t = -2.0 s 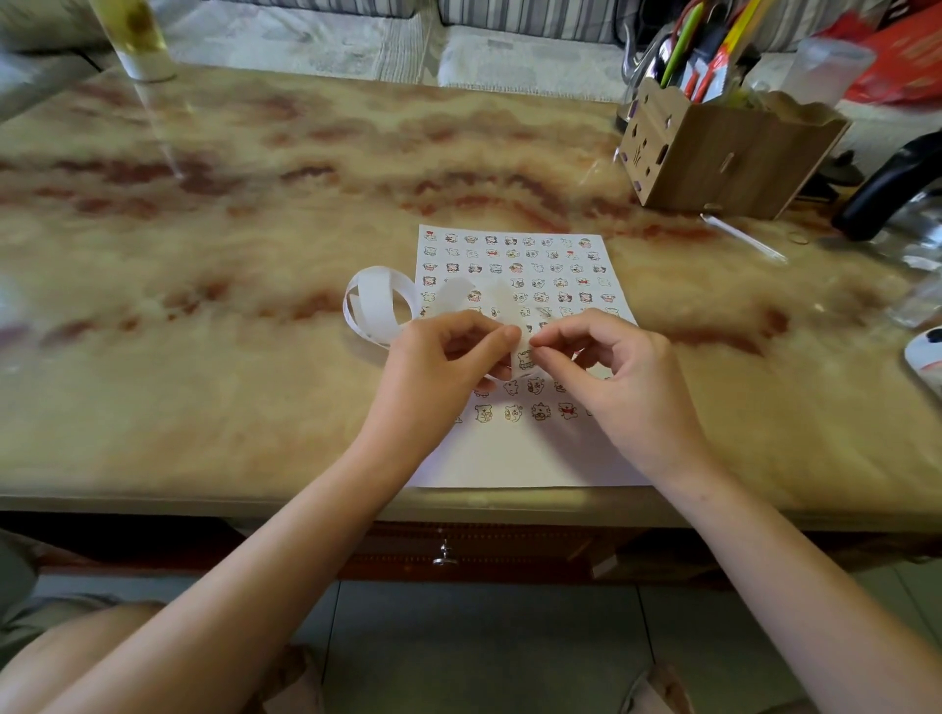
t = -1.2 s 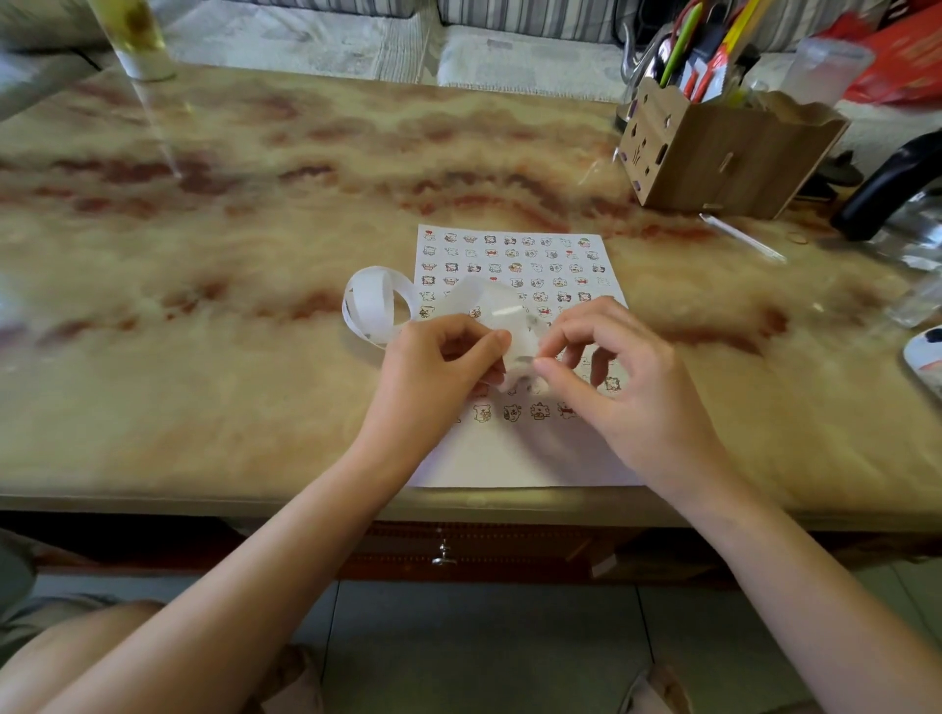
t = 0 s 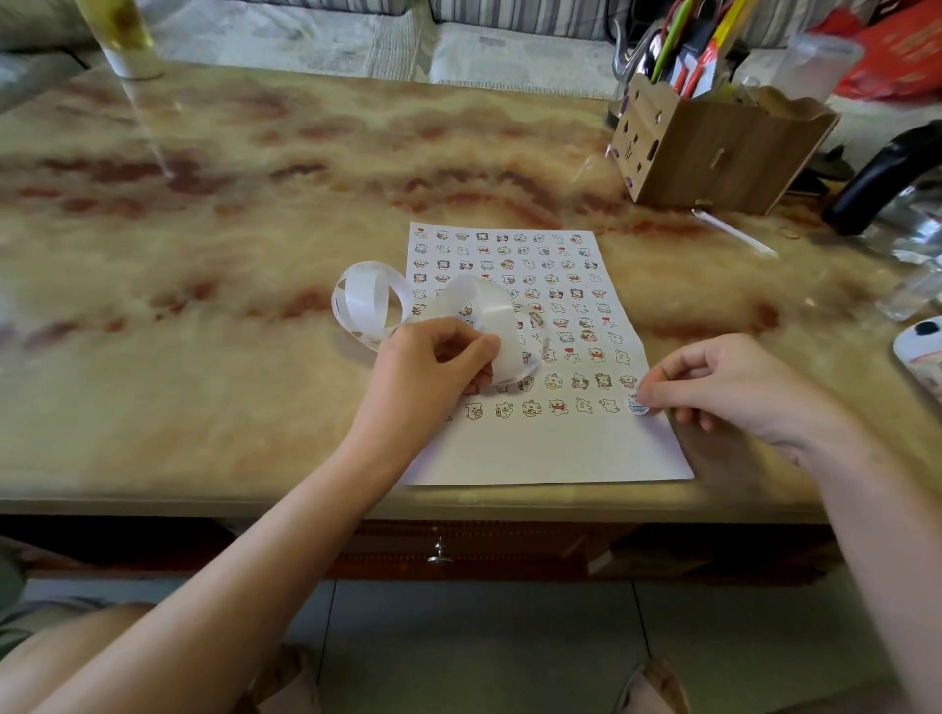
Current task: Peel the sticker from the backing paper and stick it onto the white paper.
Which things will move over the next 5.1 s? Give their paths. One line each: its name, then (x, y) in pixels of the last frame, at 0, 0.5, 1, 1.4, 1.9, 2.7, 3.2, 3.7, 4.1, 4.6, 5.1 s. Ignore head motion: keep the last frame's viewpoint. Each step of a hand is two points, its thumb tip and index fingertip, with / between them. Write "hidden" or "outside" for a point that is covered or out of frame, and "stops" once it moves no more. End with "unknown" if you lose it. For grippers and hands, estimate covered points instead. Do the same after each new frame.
curled white sticker backing strip: (446, 305) (446, 304) (445, 304) (441, 299) (456, 276) (442, 283) (460, 289) (449, 292) stops
small pink and brown cartoon sticker: hidden hidden hidden hidden (485, 339) (484, 341) (476, 345) (406, 418) (400, 434) stops
left hand: (490, 340)/(493, 366) (489, 339)/(492, 366) (487, 342)/(490, 368) (479, 329)/(485, 354) (452, 290)/(462, 304) (469, 312)/(479, 326) (462, 315)/(470, 330) (451, 327)/(452, 344) stops
right hand: (633, 400)/(638, 400) (624, 398)/(635, 398) (633, 398)/(657, 383) (627, 348)/(641, 347) (488, 341)/(496, 322) (489, 335)/(490, 322) (484, 339)/(493, 336) (414, 415)/(414, 418) (402, 429)/(405, 430) stops

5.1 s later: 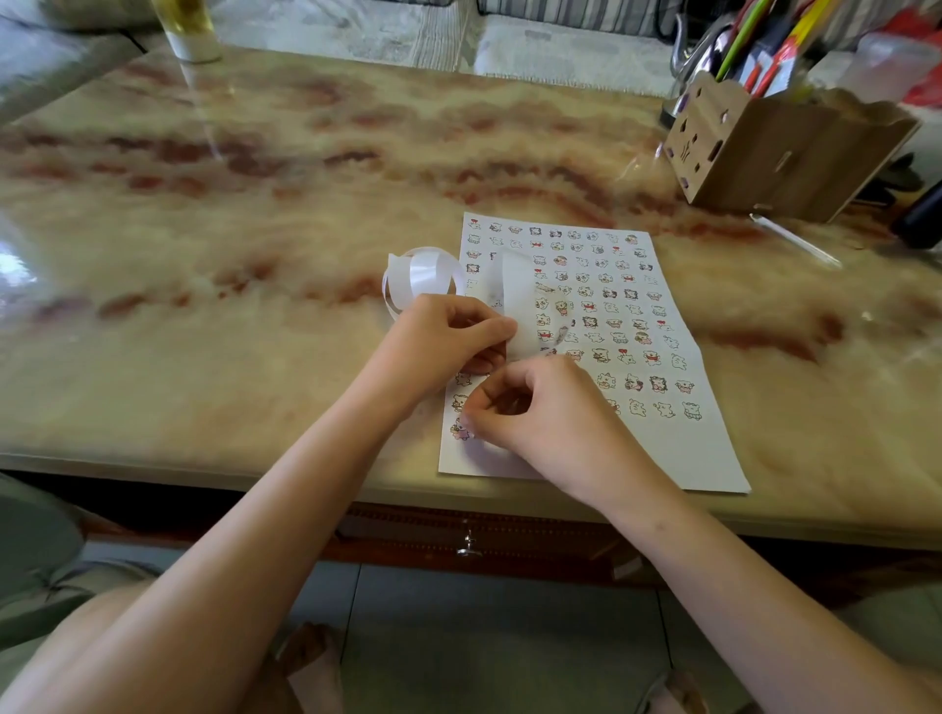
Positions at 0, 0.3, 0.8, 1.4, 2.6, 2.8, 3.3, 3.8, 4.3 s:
left hand: (509, 323)/(509, 341) (509, 324)/(509, 342) (511, 325)/(512, 342) (494, 279)/(502, 299) (509, 291)/(520, 308) (511, 288)/(524, 307) (521, 298)/(521, 316) (519, 299)/(523, 317) (521, 303)/(524, 323)
right hand: (463, 413)/(466, 422) (460, 417)/(469, 417) (460, 413)/(483, 404) (541, 302)/(541, 291) (534, 318)/(535, 310) (533, 319)/(534, 308) (535, 317)/(535, 306) (535, 318)/(536, 310) (534, 323)/(538, 319)

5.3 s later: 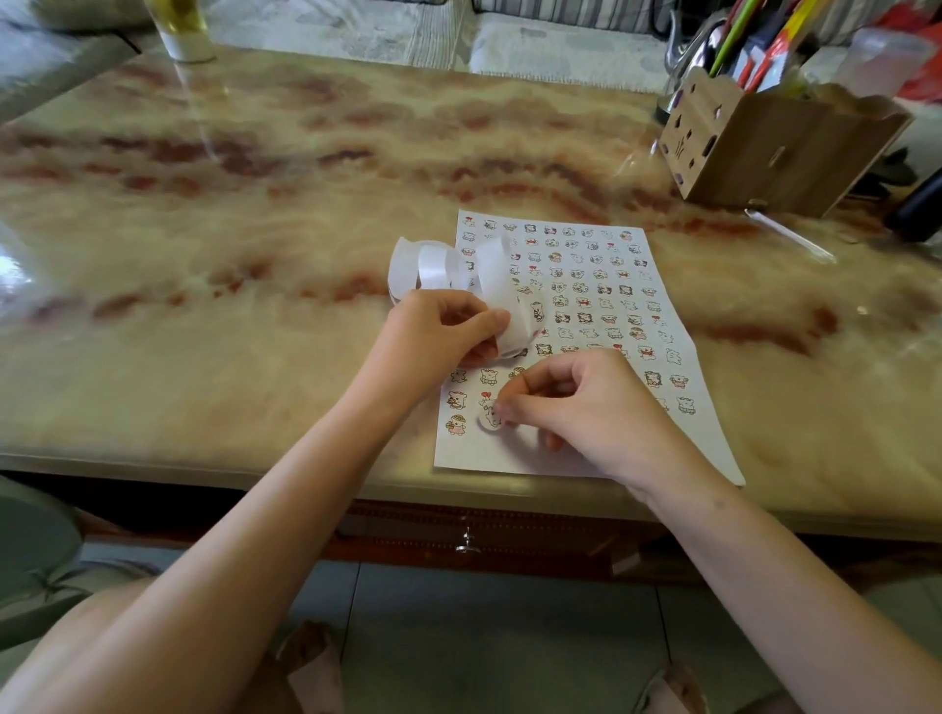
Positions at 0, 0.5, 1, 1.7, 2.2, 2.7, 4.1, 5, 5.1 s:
curled white sticker backing strip: (490, 272) (490, 273) (490, 274) (490, 274) (490, 262) (494, 258) (509, 265) stops
small cartoon animal sticker: hidden hidden hidden hidden (513, 330) (516, 325) (522, 322) (522, 386) (521, 418)
left hand: (502, 314)/(496, 335) (504, 315)/(497, 338) (504, 314)/(498, 339) (504, 316)/(497, 338) (491, 283)/(493, 304) (493, 274)/(498, 293) (517, 303)/(522, 317) (507, 306)/(508, 328) (508, 309)/(508, 329)
right hand: (491, 404)/(492, 409) (489, 410)/(495, 418) (492, 409)/(495, 415) (487, 403)/(513, 386) (537, 328)/(540, 329) (514, 319)/(528, 305) (531, 319)/(529, 306) (524, 391)/(530, 387) (519, 411)/(522, 411)

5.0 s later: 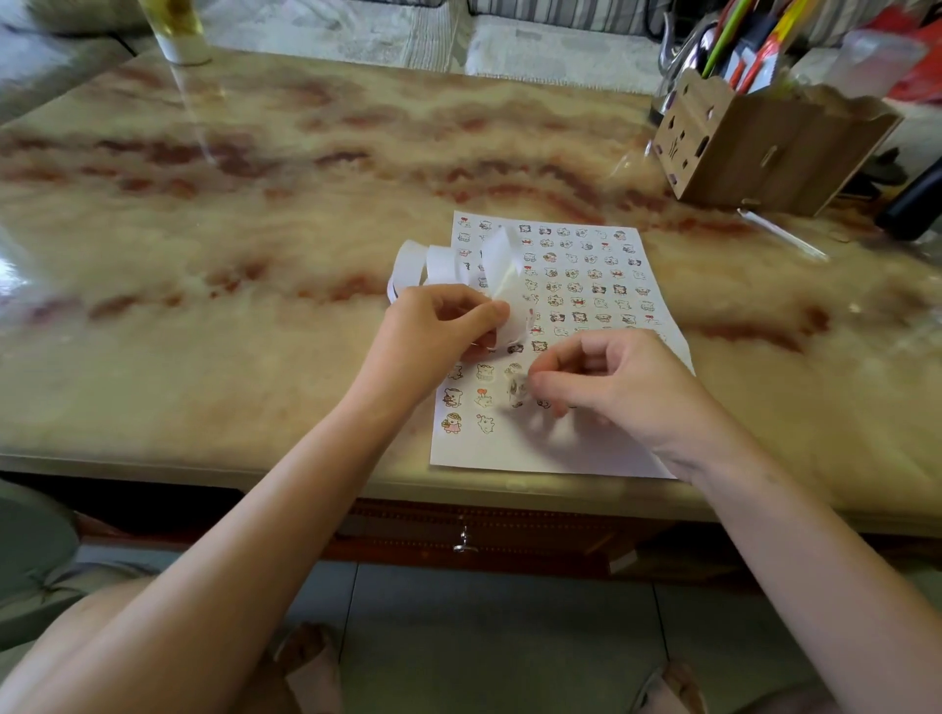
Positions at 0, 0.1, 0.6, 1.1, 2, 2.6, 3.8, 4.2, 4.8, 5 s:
small cartoon animal sticker: (517, 384) (516, 416) (516, 422) stops
small round cartoon animal sticker: hidden hidden hidden hidden hidden (506, 318) (525, 317) (525, 321) stops
left hand: (502, 305)/(502, 327) (503, 308)/(503, 328) (502, 315)/(501, 335) (502, 316)/(501, 336) (504, 317)/(499, 340) (487, 273)/(493, 290) (519, 293)/(523, 309) (520, 295)/(526, 309) (518, 298)/(523, 318) (517, 298)/(520, 318)
right hand: (519, 389)/(525, 385) (514, 409)/(517, 409) (516, 414)/(520, 416) (510, 413)/(517, 416) (498, 415)/(531, 392) (539, 329)/(544, 324) (535, 314)/(534, 305) (535, 317)/(536, 309) (533, 321)/(536, 315) (532, 322)/(539, 322)

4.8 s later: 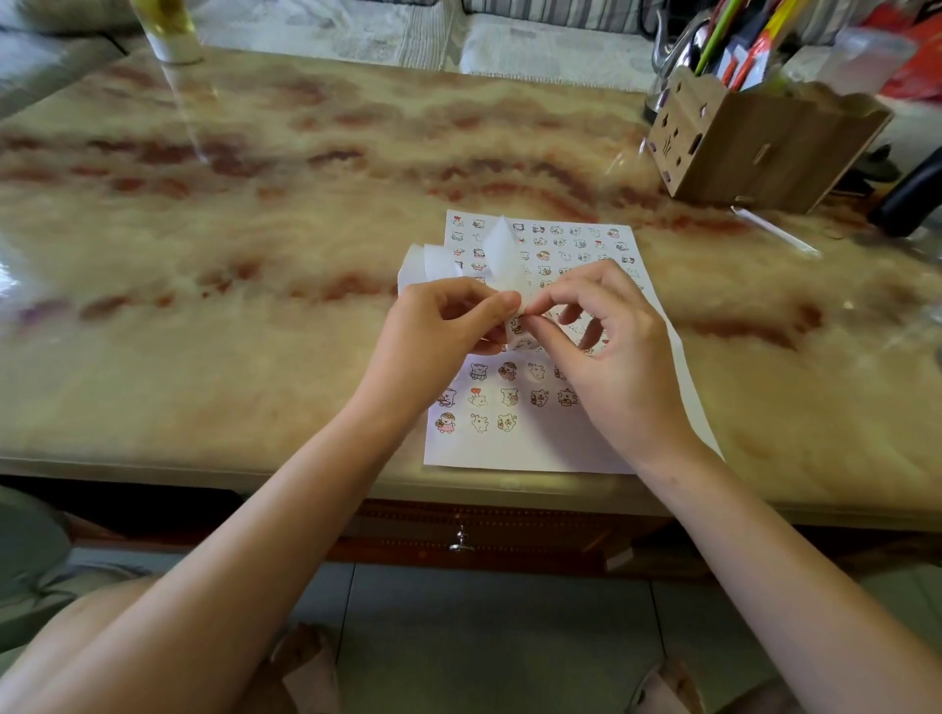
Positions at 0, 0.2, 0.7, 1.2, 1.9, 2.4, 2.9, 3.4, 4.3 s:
small round cartoon animal sticker: (518, 324) (517, 326) (547, 400) (537, 420) stops
left hand: (510, 296)/(516, 316) (510, 296)/(513, 316) (505, 303)/(505, 322) (507, 308)/(505, 331) (508, 309)/(506, 332) (508, 312)/(507, 337) (505, 303)/(506, 326) (490, 265)/(496, 281) (513, 291)/(516, 304)
right hand: (526, 319)/(529, 313) (525, 320)/(532, 320) (542, 392)/(547, 395) (531, 406)/(535, 411) (527, 408)/(537, 413) (525, 406)/(556, 384) (532, 410)/(554, 390) (531, 316)/(539, 301) (533, 310)/(538, 298)

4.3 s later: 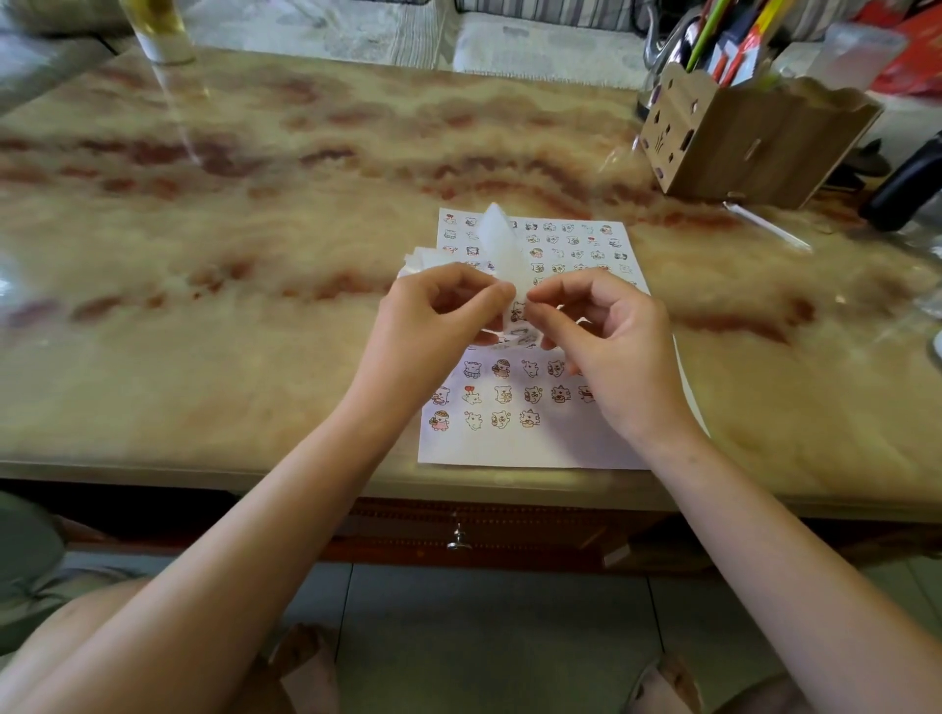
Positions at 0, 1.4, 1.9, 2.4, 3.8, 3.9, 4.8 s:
curled white sticker backing strip: (497, 252) (493, 267) (488, 275) stops
small dark red cartoon sticker: (518, 312) (525, 320) (566, 403) (560, 415) stops
left hand: (505, 288)/(508, 301) (495, 293)/(504, 313) (495, 306)/(504, 325) (498, 312)/(503, 334) (500, 313)/(504, 335) stops
right hand: (524, 306)/(529, 295) (529, 315)/(536, 317) (561, 395)/(565, 394) (554, 406)/(558, 409) (543, 410)/(557, 409) (542, 410)/(560, 397) (544, 421)/(566, 379)

